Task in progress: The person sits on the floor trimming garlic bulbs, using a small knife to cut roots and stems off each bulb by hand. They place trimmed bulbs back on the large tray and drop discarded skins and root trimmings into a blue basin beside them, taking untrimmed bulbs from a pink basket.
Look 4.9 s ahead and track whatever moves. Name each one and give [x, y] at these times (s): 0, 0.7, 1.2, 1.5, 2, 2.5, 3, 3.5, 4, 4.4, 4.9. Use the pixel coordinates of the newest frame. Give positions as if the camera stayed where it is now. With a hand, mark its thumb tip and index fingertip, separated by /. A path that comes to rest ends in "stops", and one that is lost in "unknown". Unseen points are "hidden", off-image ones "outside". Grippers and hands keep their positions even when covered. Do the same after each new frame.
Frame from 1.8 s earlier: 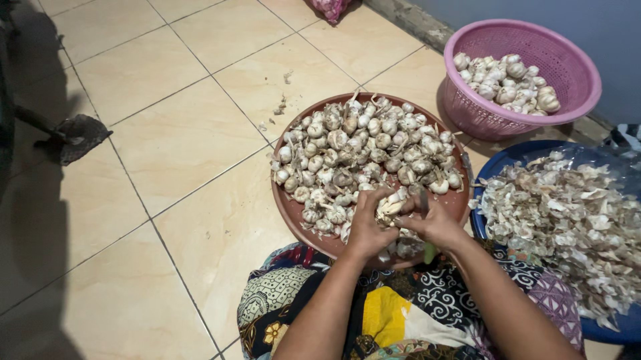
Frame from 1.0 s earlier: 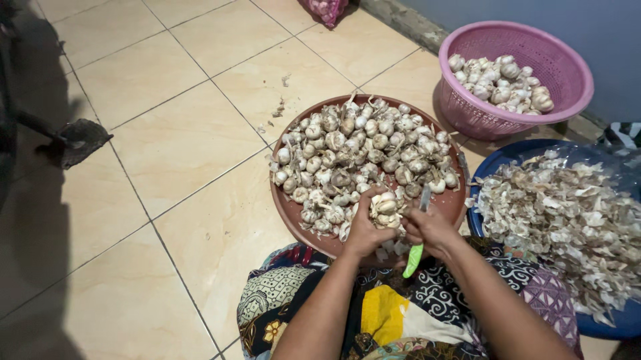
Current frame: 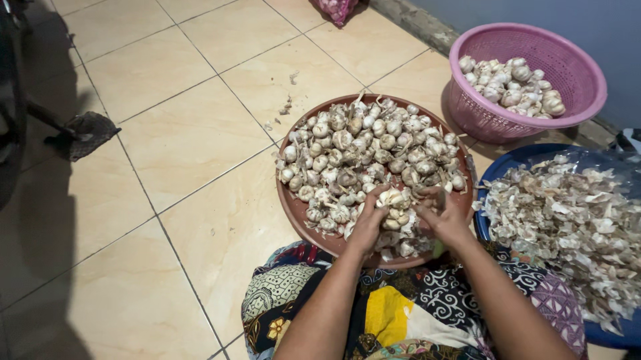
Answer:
small knife with green handle: [440, 215] [440, 205] [434, 218] [426, 231] [499, 157] [388, 198] [357, 183] [359, 186] [365, 189] [370, 190] [338, 190]
large cloved garlic bulb: [395, 207] [394, 206] [400, 210] [399, 209] [530, 79] [544, 82] stops
handful of garlic skins: hidden hidden hidden hidden [406, 240] [406, 240] [393, 230] [405, 217] [418, 217] [406, 218] [421, 227]
left hand: [387, 206]/[389, 183] [401, 214]/[388, 190] [393, 213]/[388, 200] [394, 212]/[386, 201] [379, 207]/[373, 198] [396, 217]/[389, 207] [366, 203]/[362, 203] [368, 201]/[361, 208] [371, 207]/[363, 201] [371, 205]/[381, 196] [355, 206]/[356, 207]
right hand: [415, 208]/[419, 197] [421, 191]/[420, 195] [418, 197]/[412, 200] [404, 223]/[407, 205] [533, 108]/[491, 119] [416, 166]/[398, 161] [375, 249]/[374, 214] [398, 208]/[411, 190] [415, 207]/[428, 189] [411, 207]/[405, 193] [422, 218]/[416, 213]

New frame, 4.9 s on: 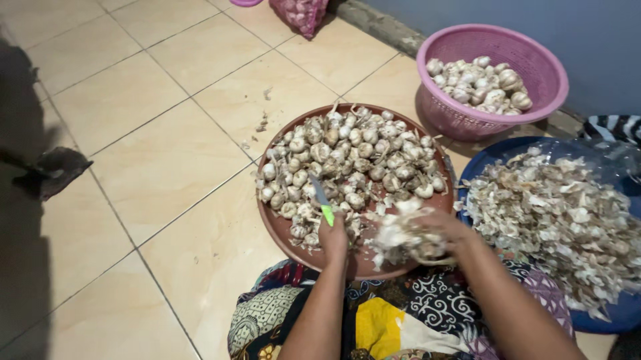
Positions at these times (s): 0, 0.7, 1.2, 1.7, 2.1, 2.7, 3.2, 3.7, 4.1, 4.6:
small knife with green handle: [324, 202] [361, 202] [396, 176] [405, 215] [388, 220] [410, 232] [394, 229] [400, 226] [394, 226] [406, 222]
small white garlic bulb: hidden hidden hidden [365, 212] [370, 215] [375, 214] [374, 227] stops
left hand: [342, 217]/[343, 218] [367, 220]/[374, 218] [367, 218]/[372, 215] [372, 215]/[359, 204] [375, 218]/[363, 209] [368, 214]/[370, 207] [361, 216]/[364, 220] [365, 217]/[367, 219] stops
right hand: [410, 223]/[404, 218] [506, 186]/[511, 187] [394, 180]/[393, 179] [397, 221]/[396, 197] [389, 222]/[385, 208] [392, 212]/[395, 202] [378, 228]/[381, 225] [386, 213]/[382, 219] [381, 220]/[380, 212] [392, 218]/[391, 219]

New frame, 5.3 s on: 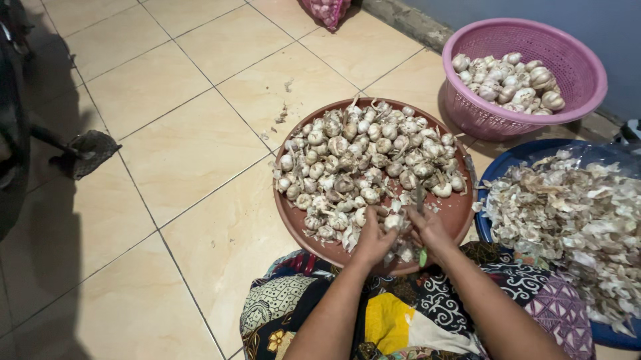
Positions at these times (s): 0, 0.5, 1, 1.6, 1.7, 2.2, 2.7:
small knife with green handle: [421, 220] [440, 219] [426, 201] [416, 208] [419, 206] [409, 216] [405, 211]
small white garlic bulb: [394, 224] [381, 216] [367, 225] [384, 217] [390, 219] [386, 220] [387, 225]
left hand: [397, 229]/[384, 212] [382, 222]/[379, 210] [377, 219]/[376, 220] [389, 217]/[380, 208] [395, 222]/[387, 208] [394, 216]/[390, 208] [400, 224]/[387, 218]
right hand: [410, 210]/[404, 213] [412, 219]/[425, 208] [410, 204]/[424, 193] [402, 213]/[399, 201] [402, 212]/[401, 206] [408, 216]/[399, 200] [404, 209]/[405, 197]

